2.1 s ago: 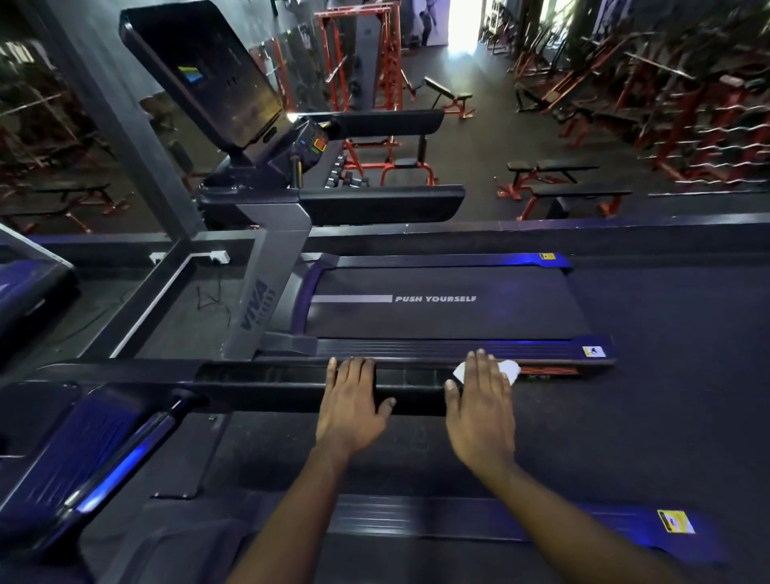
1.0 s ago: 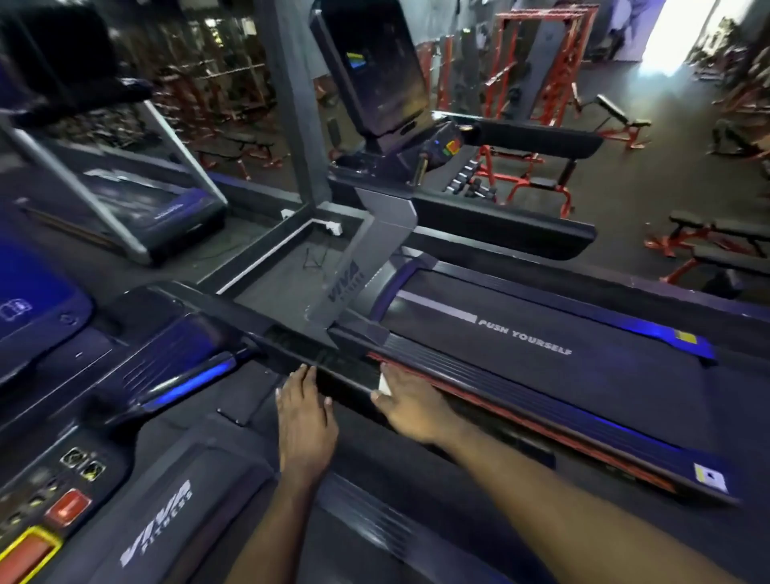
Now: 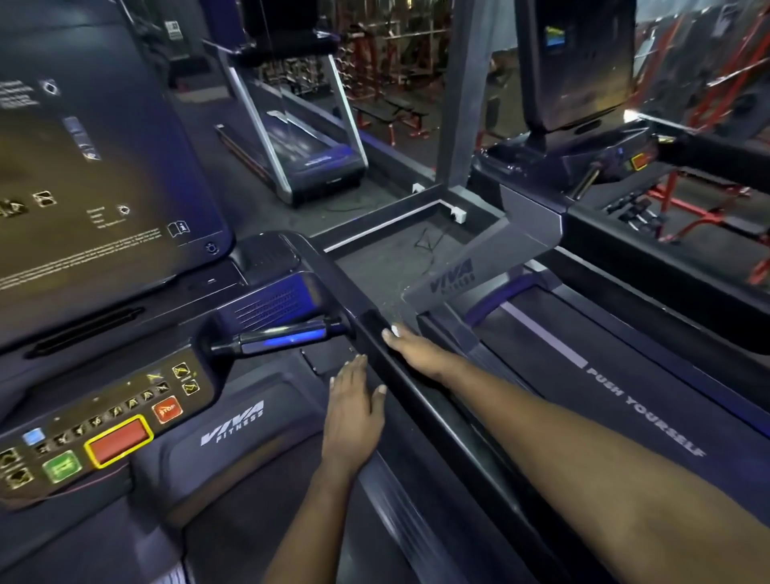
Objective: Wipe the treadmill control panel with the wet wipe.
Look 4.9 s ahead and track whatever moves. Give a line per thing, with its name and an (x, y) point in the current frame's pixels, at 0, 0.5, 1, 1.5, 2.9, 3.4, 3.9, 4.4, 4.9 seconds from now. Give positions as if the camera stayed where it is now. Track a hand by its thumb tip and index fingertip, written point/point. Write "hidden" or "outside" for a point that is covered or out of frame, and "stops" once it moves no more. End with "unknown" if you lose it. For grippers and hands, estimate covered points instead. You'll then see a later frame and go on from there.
white wet wipe: (396, 331) (415, 339) (423, 354) (432, 369) (498, 433) (527, 460) (569, 507) (620, 563) outside
left hand: (379, 386)/(362, 355) (413, 380)/(383, 351) (412, 382)/(384, 352) (412, 382)/(383, 353) (447, 418)/(416, 391) (479, 454)/(431, 424) (493, 475)/(451, 446) (532, 546)/(494, 498) outside/(534, 568)
right hand: (382, 333)/(389, 328) (410, 321)/(388, 354) (414, 327)/(393, 366) (436, 349)/(405, 385) (507, 407)/(461, 425) (543, 439)/(492, 445) (583, 486)/(527, 492) (607, 543)/(566, 534) outside

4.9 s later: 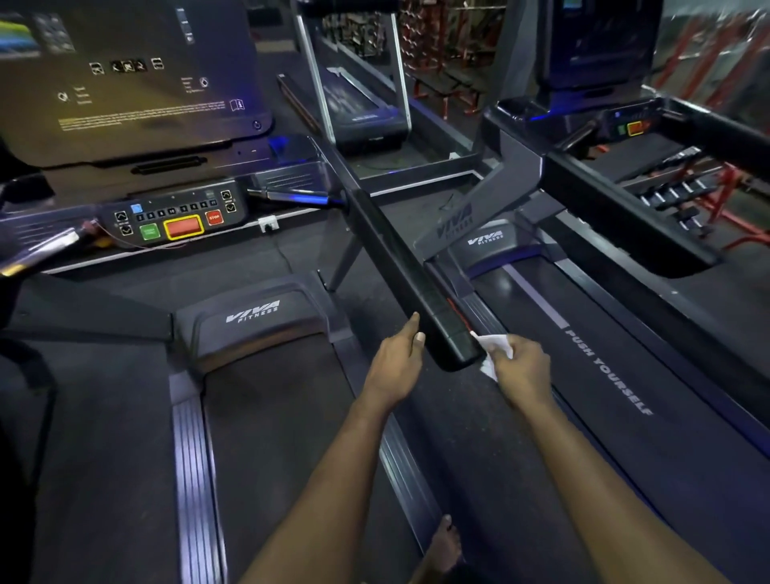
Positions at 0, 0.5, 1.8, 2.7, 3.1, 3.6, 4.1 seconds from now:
white wet wipe: (492, 353) (445, 357) (428, 330) (428, 309) (402, 277) (393, 264) (391, 267)
left hand: (419, 333)/(415, 312) (422, 354)/(419, 357) (454, 337)/(425, 328) (447, 314)/(426, 303) (419, 278)/(405, 277) (412, 265)/(391, 264) (412, 271)/(392, 268)
right hand: (490, 347)/(479, 344) (460, 339)/(464, 332) (466, 300)/(441, 321) (444, 291)/(431, 290) (442, 287)/(431, 291) (421, 273)/(410, 270) (422, 273)/(413, 272)

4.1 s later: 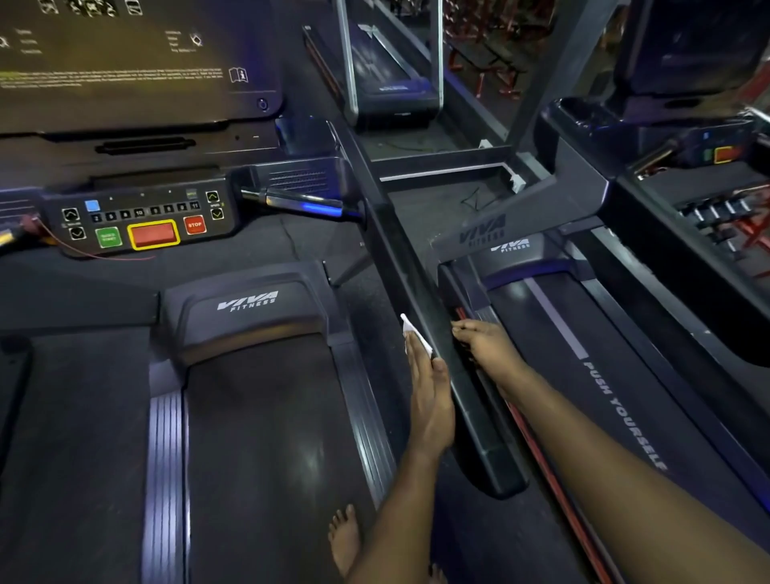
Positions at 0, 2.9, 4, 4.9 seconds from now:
white wet wipe: (416, 336) (404, 290) (479, 414) (474, 490)
left hand: (446, 356)/(416, 330) (423, 312)/(403, 282) (456, 383)/(474, 357) (451, 387)/(482, 376)
right hand: (453, 334)/(441, 333) (441, 287)/(427, 271) (463, 443)/(489, 411) (527, 529)/(514, 491)

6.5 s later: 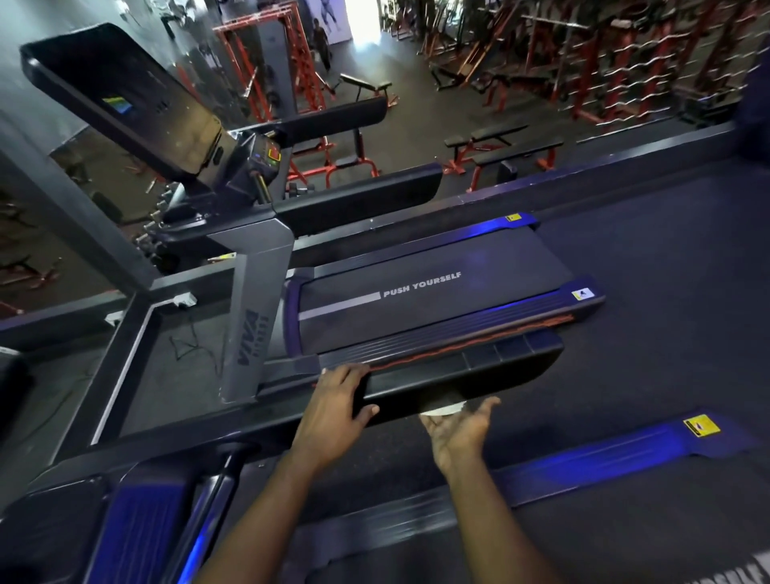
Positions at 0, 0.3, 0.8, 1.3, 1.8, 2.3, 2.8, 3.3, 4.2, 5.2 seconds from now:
white wet wipe: (443, 411) (412, 417) (321, 445) (306, 452) (256, 465) (187, 428) (174, 442) (178, 430) hidden (170, 433)
left hand: (376, 403)/(367, 363) (332, 420)/(322, 376) (268, 448)/(253, 400) (233, 459)/(229, 413) (167, 493)/(159, 459) (128, 533)/(107, 509) (126, 511)/(109, 503) (139, 507)/(99, 497) (141, 514)/(93, 497) (117, 539)/(92, 495)
right hand: (498, 394)/(457, 383) (455, 400)/(425, 394) (371, 424)/(346, 424) (321, 441)/(312, 439) (273, 457)/(252, 456) (205, 435)/(185, 425) (201, 444)/(198, 446) (200, 424)/(184, 410) (177, 409)/(200, 420) (166, 476)/(159, 431)

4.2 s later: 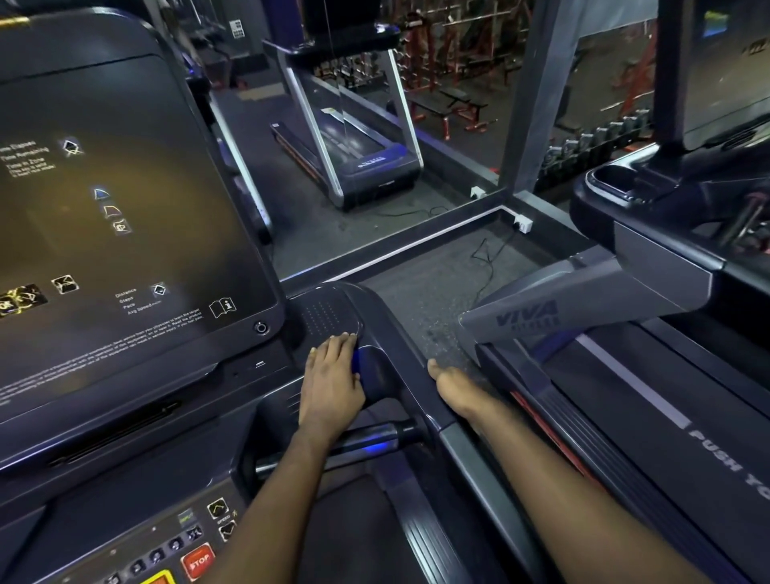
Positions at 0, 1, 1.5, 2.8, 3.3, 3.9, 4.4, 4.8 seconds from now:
white wet wipe: hidden (411, 363) (381, 326) (423, 349) (416, 359) (373, 298) (334, 291) (304, 286)
left hand: (351, 381)/(350, 338) (331, 380)/(350, 338) (329, 364)/(351, 335) (334, 334)/(326, 309) (336, 335)/(327, 308) (271, 231)/(287, 219) (235, 132)/(223, 138) (233, 128)/(221, 147)
right hand: (431, 357)/(433, 373) (379, 389)/(409, 350) (364, 345)/(379, 318) (424, 321)/(404, 349) (397, 369)/(412, 363) (361, 295)/(371, 301) (287, 294)/(294, 297) (300, 302)/(291, 288)

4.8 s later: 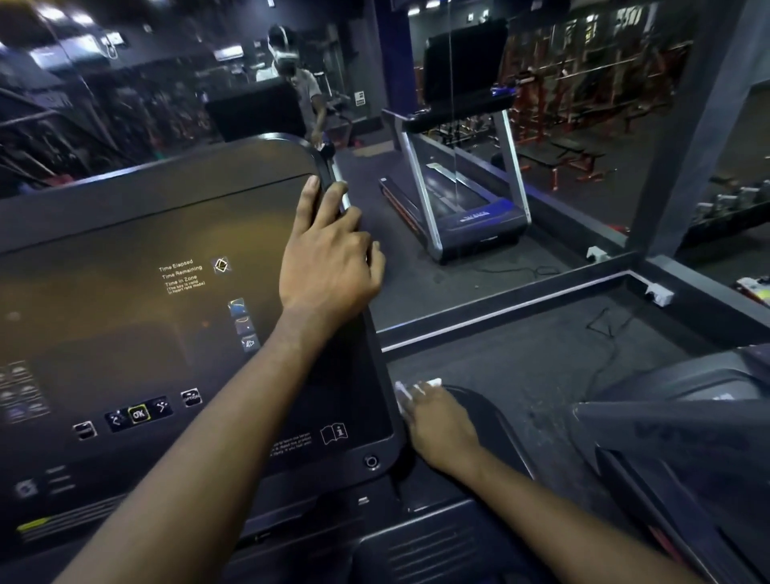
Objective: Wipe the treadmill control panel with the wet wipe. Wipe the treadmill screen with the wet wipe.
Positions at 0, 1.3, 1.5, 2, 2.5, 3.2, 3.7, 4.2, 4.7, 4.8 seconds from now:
white wet wipe: (415, 389) (474, 436) (481, 438) (394, 541) (437, 565) (371, 572) outside (172, 498) (218, 266) (244, 215)
left hand: (374, 239)/(356, 252) (407, 372)/(381, 371) (409, 373)/(382, 372) (406, 379)/(380, 383) (401, 388)/(379, 386) (354, 460)/(374, 434) (175, 582)/(193, 548) (54, 448)/(74, 421) (83, 265)/(85, 219) (93, 241)/(87, 183)
right hand: (410, 411)/(401, 388) (458, 461)/(467, 423) (459, 458)/(477, 420) (345, 561)/(393, 531) (380, 509)/(425, 529) (381, 578)/(373, 577) outside (189, 479)/(178, 481) (240, 271)/(230, 253) (255, 215)/(259, 191)

